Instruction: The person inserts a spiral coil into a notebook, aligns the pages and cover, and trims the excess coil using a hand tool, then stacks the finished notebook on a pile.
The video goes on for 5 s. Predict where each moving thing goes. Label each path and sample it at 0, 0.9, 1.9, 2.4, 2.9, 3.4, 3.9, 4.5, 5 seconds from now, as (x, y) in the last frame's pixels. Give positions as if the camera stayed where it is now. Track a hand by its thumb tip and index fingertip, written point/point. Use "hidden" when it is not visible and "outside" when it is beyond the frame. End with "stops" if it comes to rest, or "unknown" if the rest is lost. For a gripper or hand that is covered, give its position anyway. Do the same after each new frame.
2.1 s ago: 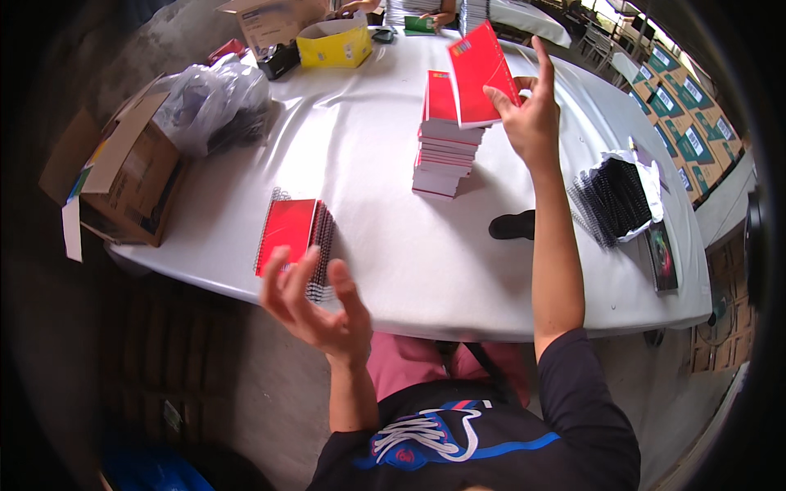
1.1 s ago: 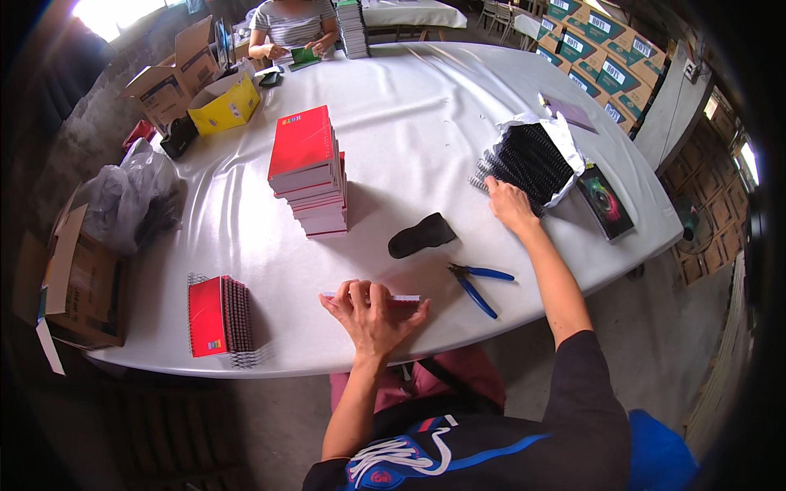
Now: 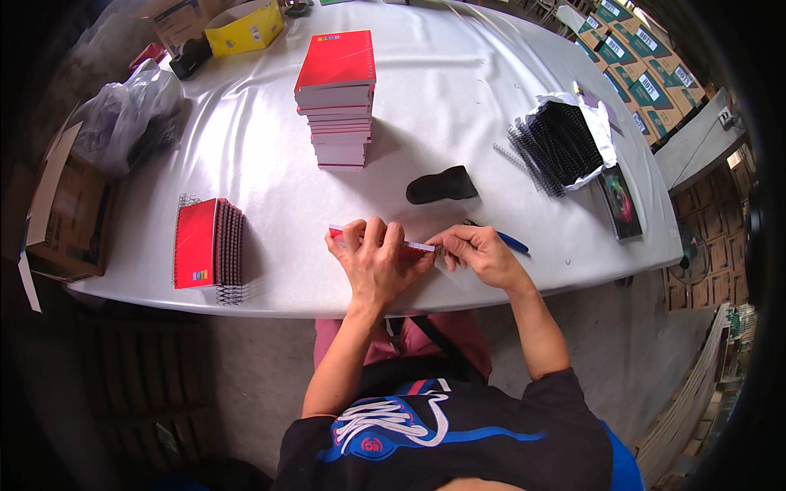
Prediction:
red notebook: (384, 244) (389, 242) (390, 244) (393, 253) (391, 253) (399, 248) (383, 226) (378, 223) (366, 220)
black spiral coil: (459, 245) (460, 246) (441, 249) (430, 259) (409, 253) (409, 239) (391, 212) (386, 211) (364, 200)
black rubber pad: (441, 185) (432, 187) (419, 217) (408, 213) (393, 214) (435, 163) (443, 175) stops
blue-handled cutting pliers: (501, 241) (501, 241) (501, 241) (501, 241) (501, 241) (501, 241) (477, 246) (382, 269) (467, 237)
left hand: (427, 253)/(397, 238) (429, 256)/(394, 233) (414, 254)/(374, 230) (407, 254)/(360, 229) (412, 262)/(348, 221) (383, 237)/(358, 229) (375, 232)/(318, 198) (370, 236)/(308, 203) (338, 223)/(268, 212)
right hand: (440, 250)/(428, 245) (454, 190)/(442, 174) (440, 221)/(417, 210) (429, 222)/(406, 216) (414, 209)/(392, 200) (461, 167)/(450, 156) (480, 263)/(486, 237) (396, 283)/(389, 251) (467, 244)/(468, 220)

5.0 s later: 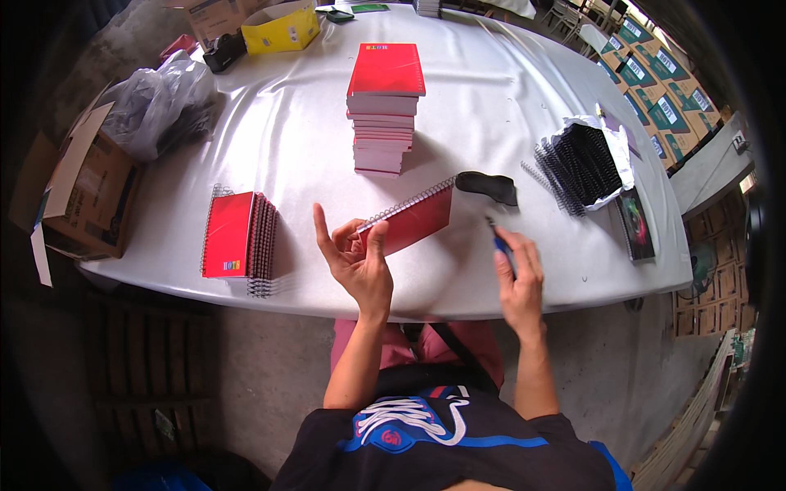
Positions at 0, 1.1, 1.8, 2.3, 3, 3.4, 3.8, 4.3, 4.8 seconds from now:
red notebook: (410, 222) (248, 217) (244, 227) (241, 226) (230, 229) stops
red notebook: (387, 70) (387, 70) (387, 70) (387, 70) (393, 69) (402, 69) (428, 76) (434, 248) (425, 251)
black spiral coil: (409, 204) (218, 200) (265, 231) (265, 226) (254, 232) stops
blue-handled cutting pliers: (502, 245) (539, 256) stops
left hand: (380, 224)/(312, 206) (212, 264)/(180, 253) (210, 260)/(202, 247) (208, 259)/(215, 238) (218, 273)/(185, 260) (345, 244)/(307, 219) (422, 266)/(414, 236) (473, 263)/(445, 235) (469, 259)/(442, 246)
right hand: (498, 254)/(500, 231) (273, 168)/(269, 148) (247, 176)/(239, 160) (259, 159)/(254, 184) (387, 75)/(432, 31) (399, 67)/(447, 31) (446, 97)/(498, 15) (501, 233)/(502, 182) (549, 165)/(551, 155)

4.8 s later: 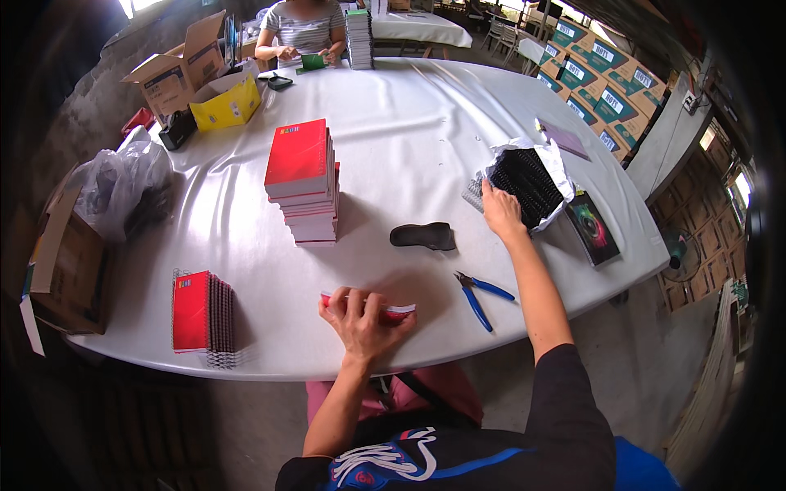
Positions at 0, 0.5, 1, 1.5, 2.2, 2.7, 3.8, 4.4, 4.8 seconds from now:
black spiral coil: hidden hidden (488, 200) (432, 303) (447, 313) (436, 316) (433, 312) (439, 312) (419, 308)
black rubber pad: (422, 236) (422, 236) (422, 236) (422, 236) (422, 236) (446, 287) (416, 288) (424, 286) (401, 272)
left hand: (411, 310)/(381, 303) (411, 308)/(379, 305) (402, 307)/(380, 298) (405, 308)/(378, 302) (399, 315)/(373, 296) (398, 319)/(364, 300) (400, 314)/(366, 300) (399, 319)/(366, 303) (391, 314)/(343, 282)
right hand: (488, 198)/(489, 186) (483, 216)/(478, 199) (481, 196)/(478, 181) (417, 302)/(410, 291) (420, 303)/(408, 290) (446, 302)/(427, 293) (416, 290)/(407, 285) (414, 296)/(402, 287) (408, 282)/(390, 274)

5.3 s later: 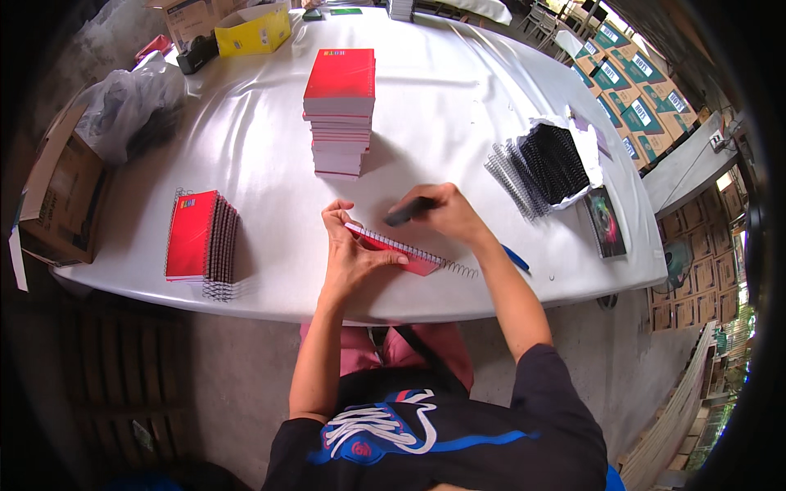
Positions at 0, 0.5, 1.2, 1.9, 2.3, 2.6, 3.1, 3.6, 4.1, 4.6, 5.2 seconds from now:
red notebook: (395, 252) (399, 250) (409, 220) (404, 217) (358, 233) (269, 246) (200, 233) (189, 231) stops
red notebook: (340, 74) (340, 74) (340, 74) (340, 74) (340, 74) (340, 74) (340, 74) (340, 74) (362, 56) (370, 245) (356, 243)
black spiral coil: (418, 254) (407, 242) (418, 213) (412, 211) (370, 205) (248, 213) (178, 223) (169, 228) stops
black rubber pad: (410, 210) (398, 210) (427, 211) stops
blue-handled cutting pliers: (508, 257) (508, 257) (447, 270) (410, 283) (494, 262) (500, 265) stops
left hand: (409, 261)/(349, 214) (399, 243)/(355, 211) (402, 233)/(355, 198) (389, 236)/(348, 214) (311, 231)/(297, 208) (223, 273)/(205, 258) (172, 266)/(159, 259) (147, 296)/(142, 283) (202, 271)/(158, 260) (409, 255)/(390, 221) (401, 248)/(381, 232)
right hand: (410, 230)/(394, 219) (416, 214)/(409, 199) (441, 287)/(446, 248) (436, 289)/(405, 275) (456, 261)/(471, 229) (319, 214)/(322, 178) (209, 196)/(216, 182) (288, 102)/(313, 51) (377, 69)/(419, 4) (450, 220)/(452, 190) (517, 169)/(514, 165)

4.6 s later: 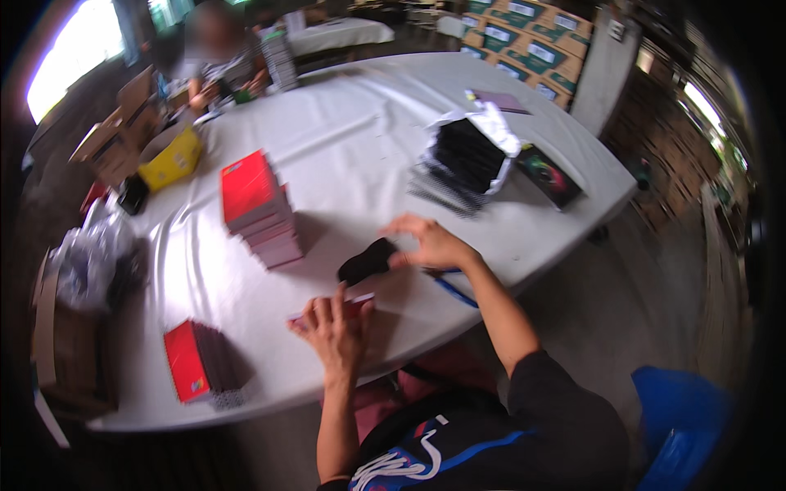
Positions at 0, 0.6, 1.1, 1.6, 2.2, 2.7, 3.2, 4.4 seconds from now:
black rubber pad: (367, 261) (367, 261) (367, 261) (367, 261) (367, 261) (367, 261) (367, 261) (359, 281)
left hand: (370, 307)/(341, 287) (363, 304)/(339, 299) (372, 308)/(349, 305) (375, 307)/(351, 305) (376, 305)/(348, 302) (375, 305)/(347, 302) (368, 307)/(343, 301) (370, 318)/(332, 313)
right hand: (394, 259)/(384, 232) (439, 179)/(435, 176) (385, 294)/(368, 285) (379, 298)/(368, 293) (381, 292)/(374, 289) (380, 291)/(371, 287) (376, 294)/(370, 289) (383, 285)/(357, 287)

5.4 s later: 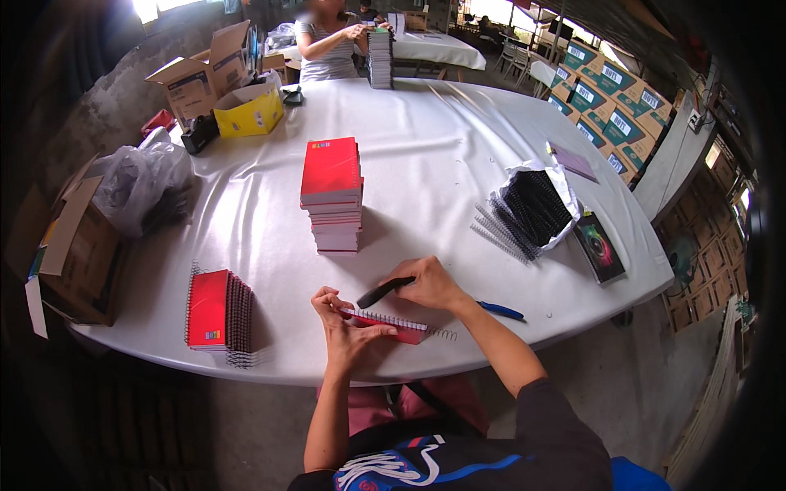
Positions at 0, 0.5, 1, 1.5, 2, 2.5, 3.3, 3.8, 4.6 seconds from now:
red notebook: (386, 327) (389, 328) (387, 317) (388, 303) (373, 291) (367, 292) (221, 298) (205, 299) (213, 306)
black spiral coil: (403, 324) (393, 323) (392, 301) (394, 290) (382, 281) (370, 281) (198, 284) (234, 316) (234, 308)
black rubber pad: (384, 290) (366, 299) (422, 244) (442, 251) stops
blue-handled cutting pliers: (490, 309) (490, 309) (490, 309) (474, 312) (385, 329) (402, 329) (449, 320) stops
left hand: (395, 326)/(338, 297) (397, 333)/(341, 302) (362, 301)/(340, 294) (373, 307)/(353, 295) (367, 315)/(361, 311) (350, 309)/(336, 303) (199, 345)/(173, 340) (198, 347)/(178, 336) (199, 335)/(190, 322)
right hand: (398, 297)/(378, 290) (380, 306)/(364, 300) (444, 255)/(435, 235) (472, 322)/(477, 297) (390, 345)/(385, 318) (407, 333)/(400, 312) (242, 270)/(241, 246) (184, 332)/(156, 333) (232, 277)/(227, 255)

